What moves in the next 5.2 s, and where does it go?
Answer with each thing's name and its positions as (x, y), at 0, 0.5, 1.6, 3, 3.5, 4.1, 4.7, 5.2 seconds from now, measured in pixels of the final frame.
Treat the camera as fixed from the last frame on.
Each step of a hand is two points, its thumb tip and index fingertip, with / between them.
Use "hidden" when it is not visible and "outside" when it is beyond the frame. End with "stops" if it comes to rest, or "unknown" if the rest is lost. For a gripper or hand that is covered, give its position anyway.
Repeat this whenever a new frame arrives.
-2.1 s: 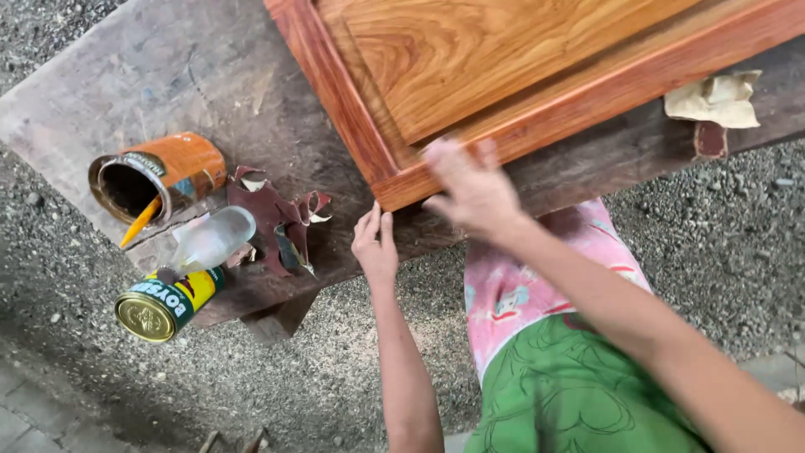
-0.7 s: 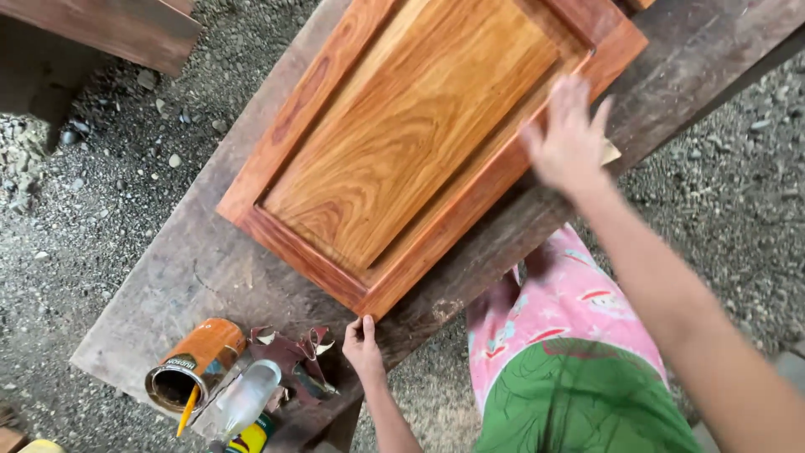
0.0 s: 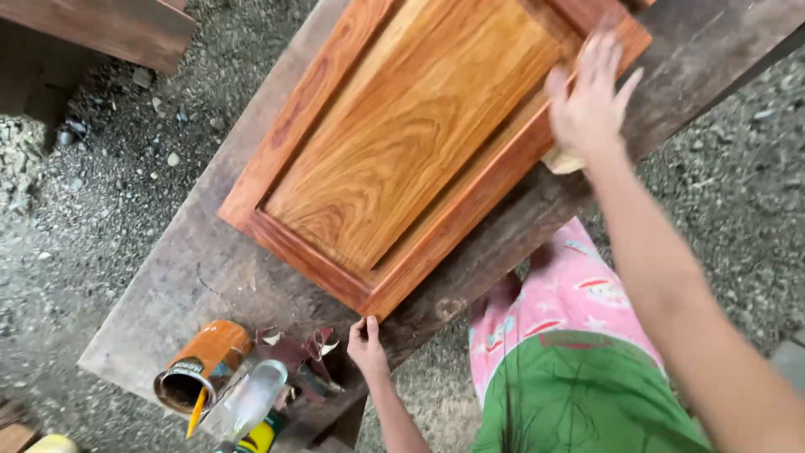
small sandpaper piece, reddish-brown with cream backing: (604, 35) (626, 45) outside outside outside outside outside outside
left hand: (369, 319)/(369, 319) (369, 312)/(370, 314) (445, 149)/(415, 161) (471, 213)/(467, 232) (472, 211)/(467, 230) (477, 211)/(459, 239) (472, 209)/(455, 247) (472, 216)/(464, 234)
right hand: (558, 70)/(600, 36) (572, 77)/(617, 41) (591, 46)/outside (594, 21)/outside outside (547, 17)/outside outside (565, 31)/outside

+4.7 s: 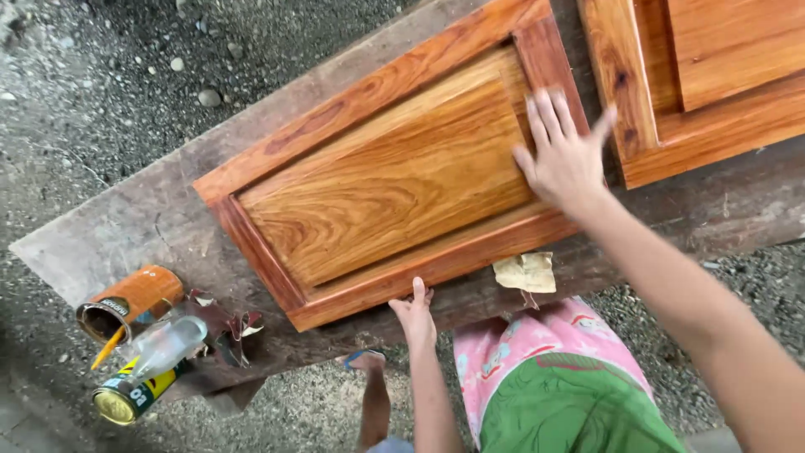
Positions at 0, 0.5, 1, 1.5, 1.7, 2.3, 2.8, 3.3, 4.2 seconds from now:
small sandpaper piece, reddish-brown with cream backing: (545, 99) (569, 150) (563, 157) (543, 115) (535, 84) (536, 115) (515, 77) (547, 67) (513, 95)
right hand: (510, 145)/(525, 102) (538, 199)/(553, 154) (536, 205)/(547, 160) (516, 164)/(529, 116) (506, 125)/(517, 77) (507, 165)/(529, 105) (509, 126)/(518, 78) (547, 56)/(556, 52) (513, 111)/(506, 95)

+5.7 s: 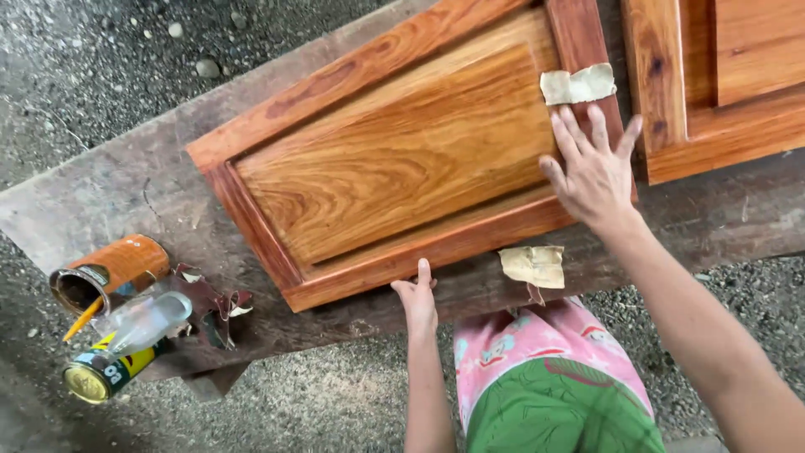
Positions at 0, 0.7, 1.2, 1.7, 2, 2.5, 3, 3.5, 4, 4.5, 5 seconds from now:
small sandpaper piece, reddish-brown with cream backing: (577, 84) (577, 84) (613, 53) (585, 113) (572, 141) (559, 103) (519, 52) outside (212, 129) (220, 131) outside
left hand: (425, 260)/(395, 281) (424, 261)/(394, 287) (422, 261)/(392, 286) (421, 261)/(408, 273) (421, 263)/(409, 274) (422, 262)/(405, 276) (321, 291)/(325, 291) (224, 275)/(223, 265) (255, 264)/(240, 246) stops
right hand: (540, 158)/(553, 115) (592, 91)/(589, 85) (618, 62)/(629, 33) unknown

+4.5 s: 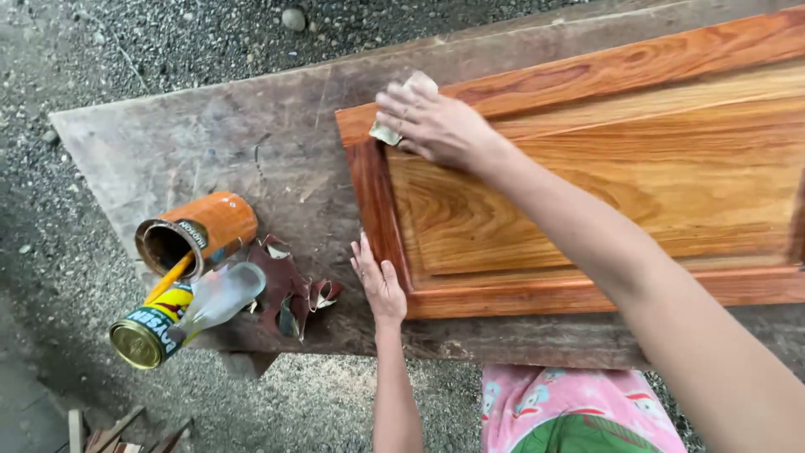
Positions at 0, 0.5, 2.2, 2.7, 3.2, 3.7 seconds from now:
small sandpaper piece, reddish-brown with cream backing: (402, 108) outside (776, 19) (471, 91) outside (596, 81)
left hand: (384, 262)/(363, 240) (383, 263)/(363, 239) (378, 265)/(360, 238) (367, 276)/(354, 243) (379, 277)/(362, 241) (384, 269)/(363, 238)
right hand: (411, 136)/(384, 107) (792, 44)/outside (701, 69)/(675, 54) (486, 118)/(462, 103) (622, 73)/(624, 57) (564, 99)/(557, 81)

